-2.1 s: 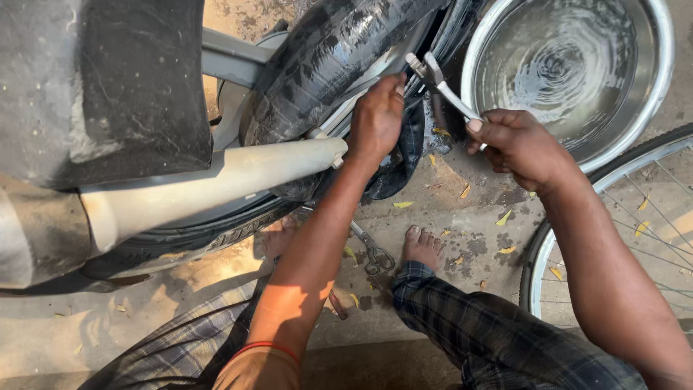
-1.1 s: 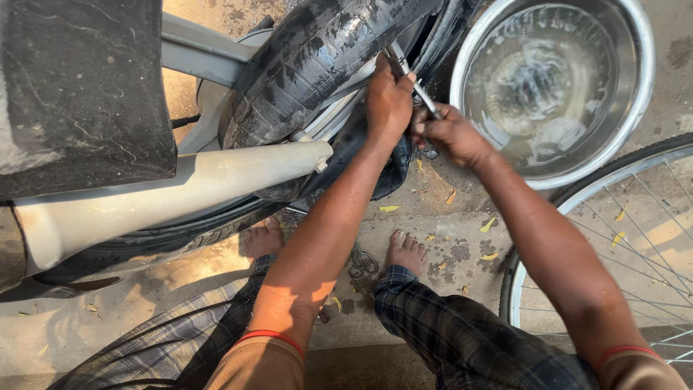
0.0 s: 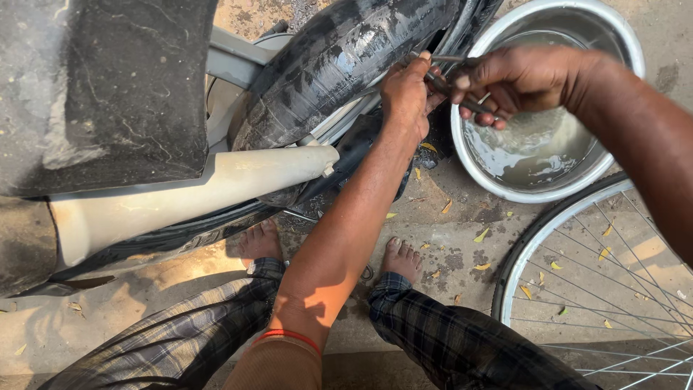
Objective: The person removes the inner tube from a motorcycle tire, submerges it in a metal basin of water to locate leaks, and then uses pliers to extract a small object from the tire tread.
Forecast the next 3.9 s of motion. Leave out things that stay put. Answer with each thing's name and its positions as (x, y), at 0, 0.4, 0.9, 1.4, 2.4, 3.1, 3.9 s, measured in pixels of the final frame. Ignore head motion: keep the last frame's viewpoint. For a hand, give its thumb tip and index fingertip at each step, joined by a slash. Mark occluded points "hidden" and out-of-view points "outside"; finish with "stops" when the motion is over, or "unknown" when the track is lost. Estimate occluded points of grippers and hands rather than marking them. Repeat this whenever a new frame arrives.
metal slip-joint pliers: (453, 78) (428, 100) (444, 91) (443, 81) (453, 153) (442, 189) (446, 89)
left hand: (423, 60)/(426, 66) (420, 78)/(407, 53) (423, 75)/(402, 63) (428, 58)/(412, 60) (399, 47)/(392, 58) (388, 51)/(385, 35) (397, 64)/(388, 51)
right hand: (463, 87)/(456, 107) (424, 135)/(416, 135) (434, 111)/(437, 124) (459, 88)/(467, 116) (461, 192)/(449, 186) (445, 235)/(433, 220) (458, 122)/(441, 115)

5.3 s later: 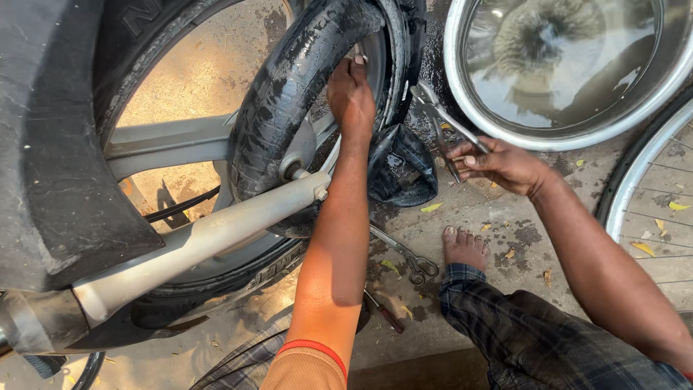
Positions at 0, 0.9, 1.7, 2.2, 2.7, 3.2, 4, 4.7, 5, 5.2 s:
metal slip-joint pliers: (446, 126) (456, 134) (456, 138) (456, 143) (455, 143) (454, 146) (454, 151) (463, 170) stops
left hand: (359, 59)/(359, 67) (359, 80)/(351, 60) (358, 69)/(356, 64) (357, 68)/(352, 52) (358, 73)/(350, 63) (362, 66)/(353, 60) (356, 64)/(355, 64) (359, 65)/(352, 59) (344, 59)/(354, 64) (344, 60)/(354, 64)
right hand: (468, 160)/(454, 151) (469, 172)/(459, 164) (467, 173)/(458, 165) (465, 177)/(458, 169) (465, 179)/(458, 172) (464, 181)/(457, 174) (464, 183)/(457, 177) (477, 168)/(484, 166) (542, 59)/(533, 65) (483, 40)/(469, 45)

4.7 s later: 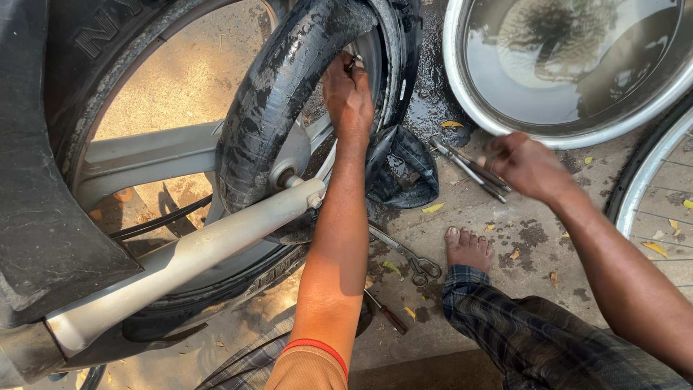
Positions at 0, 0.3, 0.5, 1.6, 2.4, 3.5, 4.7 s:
metal slip-joint pliers: (470, 168) (470, 173) (470, 173) (470, 173) (470, 173) (470, 173) (408, 96)
left hand: (356, 65)/(350, 59) (341, 60)/(352, 64) (341, 60)/(352, 63) (355, 71)/(346, 61) (358, 65)/(350, 61) (362, 81)/(353, 62) (369, 82)/(367, 80)
right hand: (485, 165)/(493, 161) (551, 46)/(541, 53) (486, 31)/(471, 37) (468, 118)/(456, 119) (433, 272)/(429, 259) (457, 213)/(470, 191) (432, 140)/(417, 108)

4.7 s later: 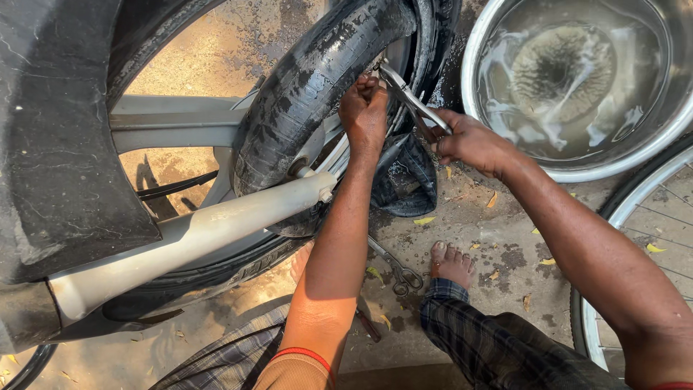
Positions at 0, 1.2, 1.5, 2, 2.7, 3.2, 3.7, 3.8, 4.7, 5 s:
metal slip-joint pliers: (416, 106) (419, 100) (414, 105) (425, 96) (423, 100) (422, 81) (419, 78) (420, 87) (407, 106) (410, 99)
left hand: (381, 86)/(378, 84) (392, 79)/(386, 76) (396, 81)/(389, 85) (397, 78)/(392, 87) (395, 78)/(391, 75) (391, 77)/(389, 79) (388, 75)/(387, 78) (389, 75)/(387, 76) (395, 80)/(386, 75) (395, 78)/(387, 76)
right hand: (436, 152)/(423, 119) (422, 115)/(433, 134) (420, 133)/(427, 134) (435, 108)/(450, 126) (430, 116)/(439, 132) (436, 102)/(458, 126) (428, 104)/(454, 127) (430, 109)/(456, 124) (409, 142)/(401, 139) (423, 126)/(416, 135)

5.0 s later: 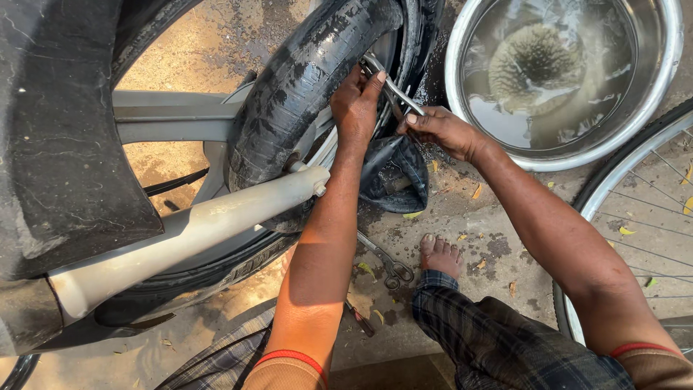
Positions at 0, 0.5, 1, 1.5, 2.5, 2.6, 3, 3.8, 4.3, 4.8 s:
metal slip-joint pliers: (397, 95) (411, 75) (412, 95) (402, 98) (412, 98) (398, 99) (417, 78) (400, 98) (414, 77) (398, 101)
left hand: (383, 74)/(375, 72) (392, 74)/(380, 86) (384, 69)/(377, 71) (386, 76)/(378, 77) (389, 77)/(379, 80) (387, 84)/(379, 82) (387, 71)/(380, 81) (385, 78)/(377, 86) (390, 78)/(383, 92) (385, 78)/(379, 83)
right hand: (410, 121)/(404, 131) (424, 89)/(443, 110) (416, 99)/(430, 123) (411, 117)/(416, 133) (424, 111)/(427, 125) (413, 125)/(410, 135) (434, 89)/(451, 104) (409, 134)/(403, 128) (423, 93)/(444, 116) (399, 120)/(406, 138)

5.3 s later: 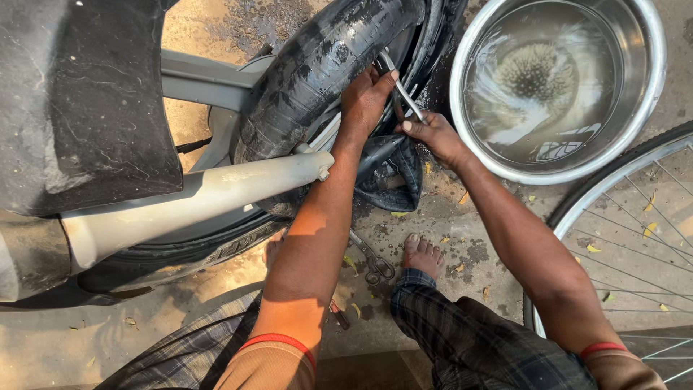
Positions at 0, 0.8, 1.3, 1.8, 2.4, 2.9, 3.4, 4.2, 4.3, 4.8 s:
metal slip-joint pliers: (403, 95) (406, 101) (401, 92) (421, 105) (426, 71) (416, 103) (417, 112) (420, 101) (429, 86) (415, 96)
left hand: (398, 78)/(389, 87) (397, 72)/(387, 79) (392, 74)/(386, 78) (397, 76)/(389, 80) (402, 76)/(392, 80) (401, 74)/(391, 78) (406, 97)/(392, 92) (414, 86)/(396, 87) stops
right hand: (408, 132)/(408, 136) (411, 115)/(413, 135) (411, 124)/(405, 133) (426, 112)/(433, 128) (441, 80)/(457, 108) (416, 103)/(426, 129) (432, 149)/(422, 144) (418, 123)/(415, 131) (438, 100)/(437, 116) (410, 125)/(413, 134)

